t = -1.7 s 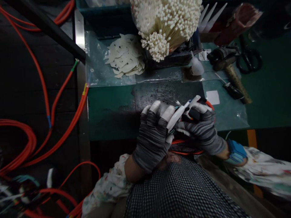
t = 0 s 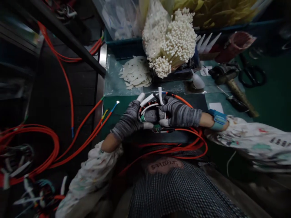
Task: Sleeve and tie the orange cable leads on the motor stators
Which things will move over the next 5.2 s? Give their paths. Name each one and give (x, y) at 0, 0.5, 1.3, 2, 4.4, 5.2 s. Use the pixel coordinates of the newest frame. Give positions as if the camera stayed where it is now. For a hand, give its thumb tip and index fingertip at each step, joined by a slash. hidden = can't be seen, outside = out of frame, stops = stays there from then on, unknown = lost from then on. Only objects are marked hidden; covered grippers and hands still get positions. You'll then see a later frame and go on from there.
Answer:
left hand: (154, 125)/(149, 97) (160, 133)/(157, 124) (158, 128)/(158, 128) (161, 128)/(159, 126) (161, 131)/(158, 128) (161, 130)/(158, 129)
right hand: (160, 122)/(164, 120) (172, 136)/(164, 133) (171, 113)/(164, 111) (180, 66)/(185, 53) unknown

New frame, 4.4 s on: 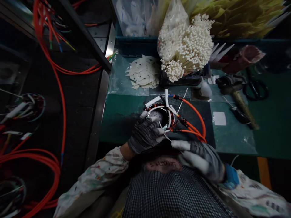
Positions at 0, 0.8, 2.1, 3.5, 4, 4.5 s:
motor stator with orange cable leads: (159, 119) (158, 116) (155, 116) (149, 118) stops
left hand: (166, 135)/(162, 131) (166, 134)/(163, 133) (164, 133)/(165, 131) (157, 130)/(150, 130) (154, 133)/(150, 129) (154, 134)/(151, 130)

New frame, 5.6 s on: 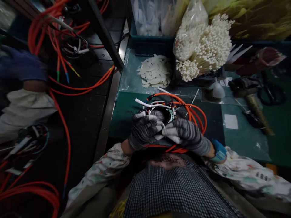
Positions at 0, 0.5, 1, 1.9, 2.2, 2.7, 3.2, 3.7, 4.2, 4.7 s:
motor stator with orange cable leads: (161, 117) (158, 116) (162, 117) (166, 128) (168, 126) (183, 117) (185, 111) (188, 112) (183, 111) (155, 112)
small white glue bottle: (218, 91) (218, 91) (205, 110) (178, 146) (183, 145) (198, 135) (202, 126) (201, 128) (228, 104) hidden
white zip tie: hidden (177, 96) (180, 110) (185, 147) (192, 141) hidden hidden hidden (214, 130) hidden
white zip tie: (163, 127) (164, 132) (165, 137) (172, 157) (175, 155) (185, 150) (191, 144) (194, 144) (180, 145) (148, 135)
left hand: (162, 132)/(162, 129) (161, 129)/(161, 129) (155, 111)/(156, 101) (163, 140)/(164, 128) (167, 138)/(170, 130) (188, 113)/(186, 104) (191, 102)/(186, 92) (195, 104)/(193, 93) (188, 112)/(185, 101) (146, 108)/(146, 100)
right hand: (165, 135)/(160, 133) (156, 120)/(157, 128) unknown

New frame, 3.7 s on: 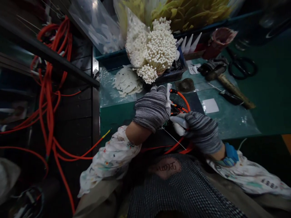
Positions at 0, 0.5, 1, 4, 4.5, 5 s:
motor stator with orange cable leads: (163, 110) (155, 112) (135, 118) hidden hidden hidden
small white glue bottle: (179, 122) (196, 92) hidden hidden hidden hidden
white zip tie: (175, 139) (160, 145) (136, 141) hidden hidden hidden
left hand: (165, 102)/(162, 92) (160, 111)/(155, 101) (125, 117)/(123, 110) (53, 91)/(43, 89) unknown
right hand: (174, 121)/(173, 116) (197, 92)/(195, 83) (158, 140)/(148, 138) (123, 134)/(124, 134) (119, 135)/(120, 137) (101, 132)/(102, 132)

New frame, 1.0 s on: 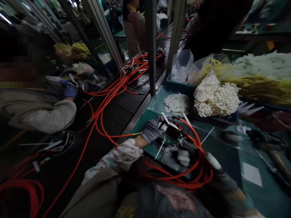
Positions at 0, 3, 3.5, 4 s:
left hand: (164, 126)/(166, 120) (128, 82)/(124, 78) unknown
right hand: (193, 161)/(180, 154) (157, 137)/(154, 137) (154, 135)/(149, 137) (145, 124)/(141, 124)

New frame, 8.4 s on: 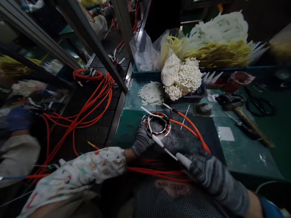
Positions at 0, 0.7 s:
motor stator with orange cable leads: (158, 125) (163, 139)
left hand: (160, 132)/(152, 114) (157, 138)/(161, 129)
right hand: (188, 163)/(172, 154) (191, 133)/(177, 125)

